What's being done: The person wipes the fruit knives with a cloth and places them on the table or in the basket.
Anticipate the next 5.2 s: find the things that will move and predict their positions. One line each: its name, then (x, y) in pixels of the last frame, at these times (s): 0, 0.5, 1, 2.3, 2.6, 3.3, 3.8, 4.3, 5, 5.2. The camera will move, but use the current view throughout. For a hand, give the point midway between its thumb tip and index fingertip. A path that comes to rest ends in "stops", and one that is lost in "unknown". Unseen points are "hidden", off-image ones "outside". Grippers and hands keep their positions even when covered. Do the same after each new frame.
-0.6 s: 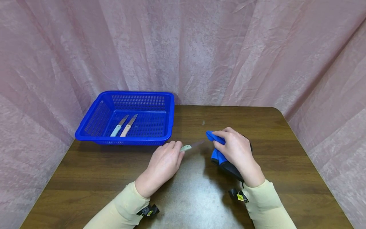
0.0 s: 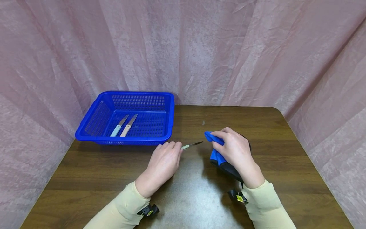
blue cloth with black trim: (223, 157) (222, 157) (223, 157) (211, 166) (210, 168) (211, 167) (214, 165) (218, 162) (220, 159) (221, 158)
right hand: (210, 138) (209, 138) (209, 138) (197, 146) (195, 148) (196, 147) (200, 145) (205, 142) (208, 140) (210, 140)

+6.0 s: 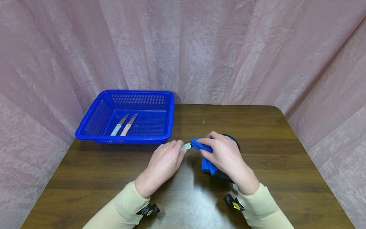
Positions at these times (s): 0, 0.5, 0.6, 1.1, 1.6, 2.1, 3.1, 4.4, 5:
fruit knife with pale green handle: (188, 146) (188, 148) (188, 148) (188, 147) (188, 146) (188, 145) (188, 143) (171, 129) (161, 117)
blue cloth with black trim: (213, 165) (212, 165) (212, 165) (216, 163) (219, 161) (220, 159) (227, 157) (221, 153) (217, 153)
left hand: (182, 150) (183, 151) (183, 151) (183, 150) (182, 149) (181, 149) (181, 146) (164, 134) (155, 124)
right hand: (198, 145) (197, 146) (197, 146) (201, 143) (205, 141) (207, 139) (214, 137) (208, 133) (203, 133)

